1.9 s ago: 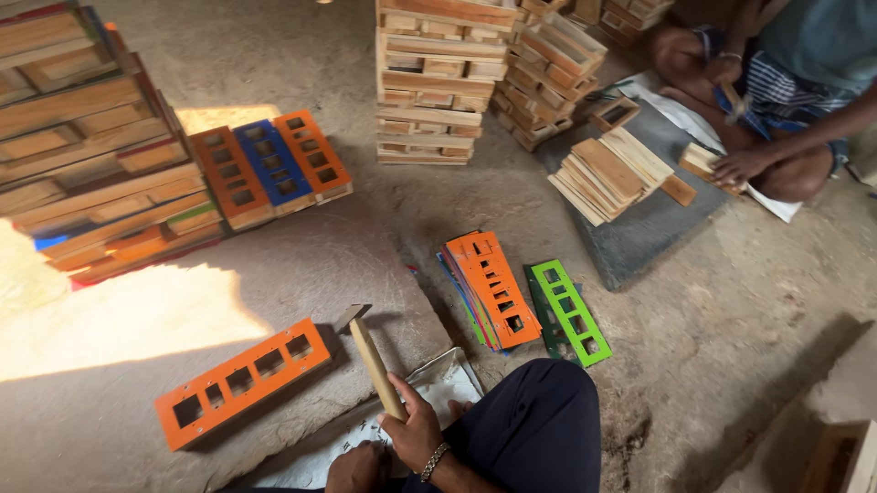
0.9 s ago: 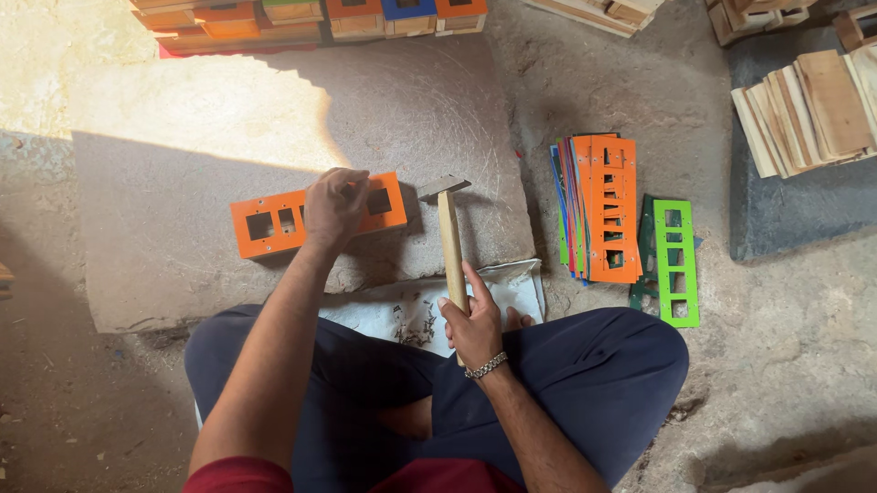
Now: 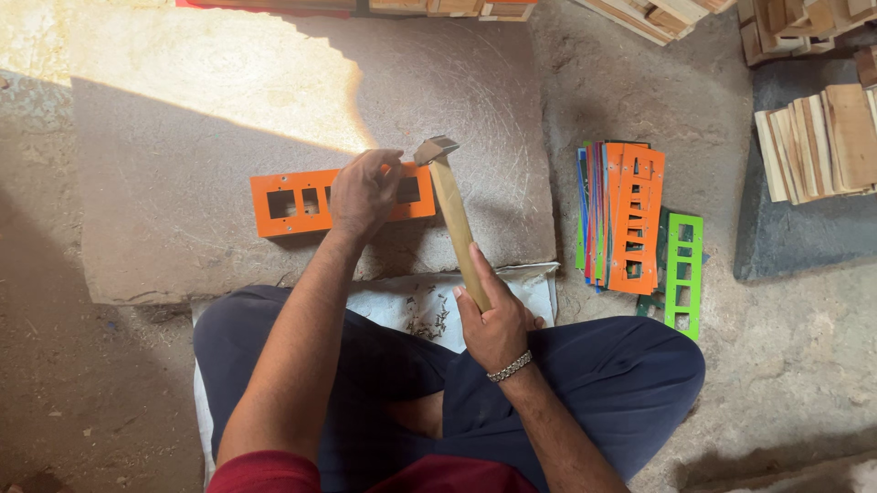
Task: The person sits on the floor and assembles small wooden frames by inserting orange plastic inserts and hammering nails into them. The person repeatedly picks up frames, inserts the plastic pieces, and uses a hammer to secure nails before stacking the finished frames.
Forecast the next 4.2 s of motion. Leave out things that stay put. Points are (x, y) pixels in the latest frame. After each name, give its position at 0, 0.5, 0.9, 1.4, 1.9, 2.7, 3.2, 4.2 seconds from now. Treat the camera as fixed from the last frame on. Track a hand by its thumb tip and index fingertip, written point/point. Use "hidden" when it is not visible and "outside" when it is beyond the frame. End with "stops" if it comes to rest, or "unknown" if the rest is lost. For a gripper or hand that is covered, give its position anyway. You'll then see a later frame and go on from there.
wooden-handled hammer: (455, 222) (441, 221) (443, 213) (466, 197) (427, 221) (461, 224) (495, 272) (490, 271)
left hand: (399, 166)/(396, 160) (398, 170)/(372, 132) (397, 170)/(367, 130) (382, 169)/(356, 125) (367, 170)/(351, 138) (372, 168)/(357, 137) (459, 281)/(447, 277) (438, 304)/(432, 300)
right hand: (457, 290)/(478, 243) (448, 286)/(459, 236) (452, 281)/(463, 232) (467, 271)/(492, 222) (436, 284)/(444, 242) (457, 283)/(474, 241) (481, 306)/(498, 271) (477, 307)/(492, 271)

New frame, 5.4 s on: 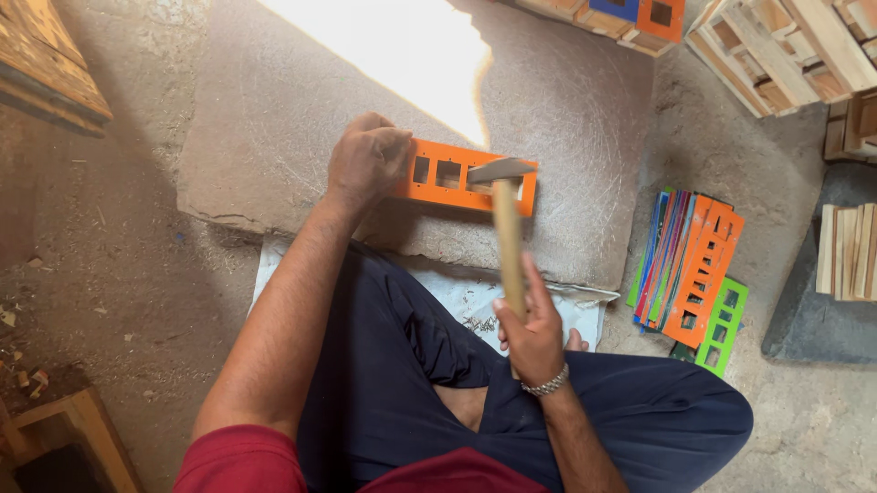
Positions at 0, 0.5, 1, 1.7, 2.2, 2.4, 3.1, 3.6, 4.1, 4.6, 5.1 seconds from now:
wooden-handled hammer: (508, 240) (465, 202) (446, 191) (464, 181) (445, 191) (461, 201) (456, 166) (463, 168) (561, 248) (604, 214) (608, 202)
wooden frame with orange plate: (449, 175) (451, 176) (451, 176) (449, 175) (449, 175) (449, 175) (441, 176) (444, 176) (460, 185) (529, 178) outside
left hand: (409, 139)/(406, 142) (395, 138)/(393, 107) (397, 137)/(374, 93) (399, 137)/(367, 83) (401, 140)/(366, 83) (400, 140)/(364, 80) (367, 136)/(350, 94) (370, 133)/(355, 91) (413, 146)/(396, 115) (508, 216)/(520, 153) outside
right hand: (497, 303)/(527, 254) (464, 269)/(480, 219) (455, 256)/(464, 204) (462, 257)/(478, 206) (458, 258)/(467, 206) (461, 262)/(477, 211) (461, 249)/(478, 202) (459, 251)/(475, 209) (532, 296)/(569, 258) (583, 252)/(609, 215) (583, 225)/(595, 188)

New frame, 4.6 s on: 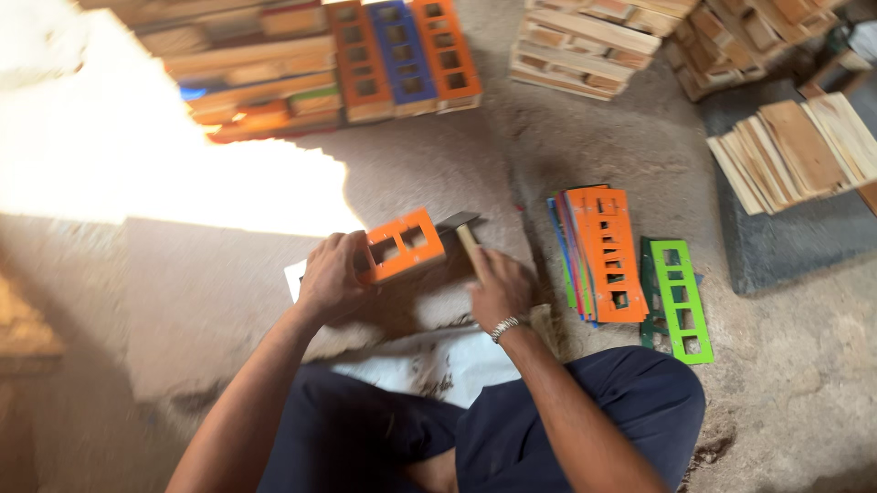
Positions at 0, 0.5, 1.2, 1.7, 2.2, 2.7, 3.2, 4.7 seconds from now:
wooden-handled hammer: (473, 249) (471, 249) (464, 254) (464, 253) (475, 256) (481, 270) (454, 331) (471, 349)
wooden frame with orange plate: (367, 257) (446, 19) outside outside hidden hidden hidden hidden
open wooden frame: hidden hidden hidden outside (376, 238) (309, 275) (318, 260) (323, 262)
left hand: (376, 292)/(363, 239) (432, 58)/(419, 17) unknown
right hand: (472, 287)/(478, 247) (460, 265)/(458, 232) (459, 269)/(459, 233) (464, 274)/(462, 238) (459, 277)/(456, 245) (489, 304)/(499, 279) (457, 352)/(464, 343) (449, 382)/(457, 376)

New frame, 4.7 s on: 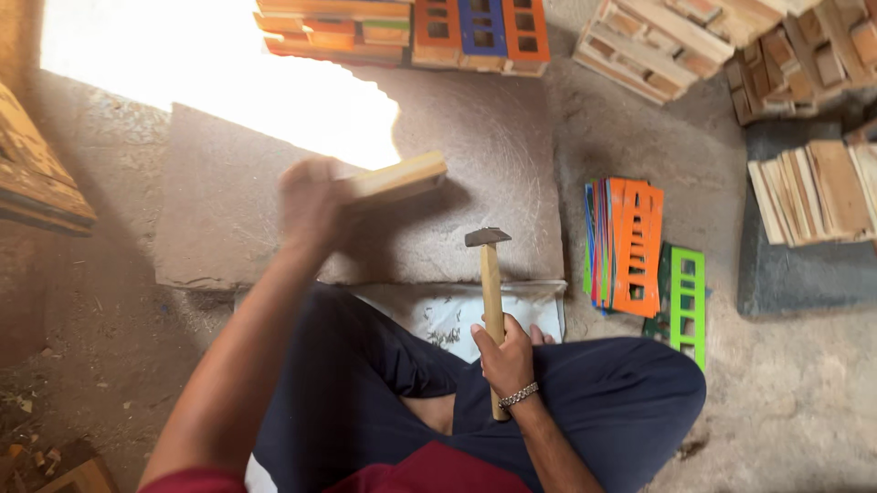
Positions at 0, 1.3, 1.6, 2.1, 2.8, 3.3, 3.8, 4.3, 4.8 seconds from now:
wooden-handled hammer: (492, 304) (422, 245) (509, 267) (517, 274) stops
open wooden frame: (373, 186) (430, 179) (405, 194) (402, 184) (393, 190) stops
orange plastic plate with cutouts: (639, 248) (639, 248) (639, 248) (632, 237) (599, 195) (402, 192) (396, 197) stops
left hand: (347, 205)/(330, 180) (378, 210)/(371, 187) (364, 201)/(363, 202) (396, 214)/(391, 196) (354, 182)/(342, 170) (313, 189)/(317, 185) (319, 192)/(320, 178) (329, 189)/(317, 177) (351, 209)/(312, 168)
right hand: (471, 325)/(478, 323) (424, 271)/(425, 276) (492, 264)/(494, 276) (585, 249)/(615, 225) (560, 235)/(604, 181) (426, 216)/(409, 149) (448, 217)/(429, 165) (442, 221)/(456, 153) (444, 229)/(466, 159)

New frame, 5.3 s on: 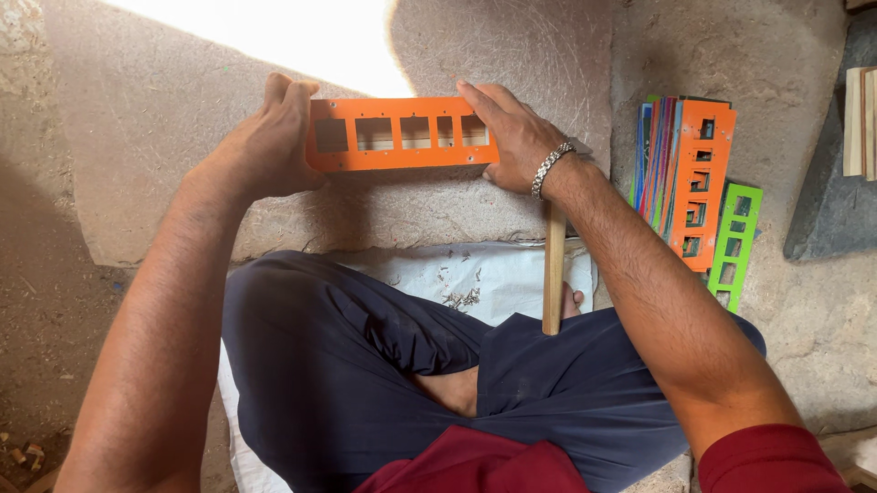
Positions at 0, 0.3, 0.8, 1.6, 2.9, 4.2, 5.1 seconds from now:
wooden-handled hammer: (555, 230) (555, 230) (555, 230) (556, 216) (553, 214) (544, 223) (537, 174)
left hand: (311, 183)/(301, 91) (307, 178)/(308, 105) (337, 186)/(296, 69) (449, 328)/(435, 302) (498, 304)/(488, 294) (487, 90)/(488, 100) (478, 97)/(478, 82)
right hand: (493, 173)/(463, 81) (495, 169)/(466, 75) (499, 195)/(512, 93) (539, 321)/(584, 261) (540, 304)/(590, 250) (549, 270)/(561, 232) (549, 245)/(583, 197)

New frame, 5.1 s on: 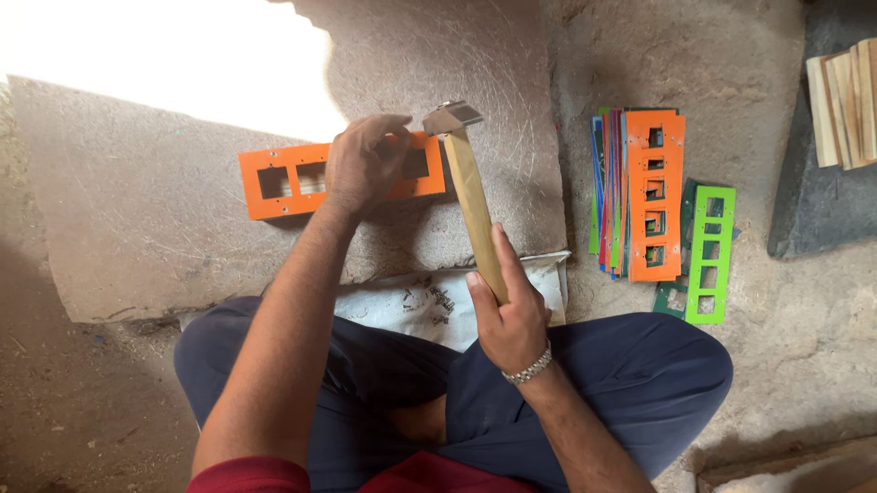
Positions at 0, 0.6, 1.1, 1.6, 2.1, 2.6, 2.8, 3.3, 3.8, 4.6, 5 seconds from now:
wooden-handled hammer: (473, 203) (459, 196) (455, 190) (456, 192) (451, 194) (718, 188) (432, 197) (454, 176) (491, 236) (520, 244) (526, 250)
open wooden frame: (343, 177) (343, 178) (342, 177) (342, 177) (342, 178) (341, 178) (340, 177) (340, 180) (338, 180) (371, 183) (378, 191)
orange plastic plate with cutouts: (343, 174) (342, 175) (341, 175) (341, 175) (341, 176) (339, 174) (337, 173) (338, 176) (336, 176) (371, 176) (375, 182)
left hand: (404, 136)/(402, 123) (403, 138)/(377, 90) (403, 138)/(370, 85) (404, 141)/(368, 81) (403, 139)/(367, 77) (371, 141)/(348, 78) (367, 140)/(347, 79) (366, 140)/(349, 80) (368, 136)/(349, 80) (304, 237)/(278, 129) (427, 327)/(433, 313)
right hand: (473, 276)/(501, 227) (463, 264)/(481, 216) (460, 266)/(478, 219) (460, 266)/(478, 220) (462, 267)/(477, 222) (554, 271)/(613, 230) (456, 256)/(464, 215) (458, 251)/(476, 204) (482, 291)/(509, 243) (511, 275)/(521, 242) (516, 282)/(526, 247)

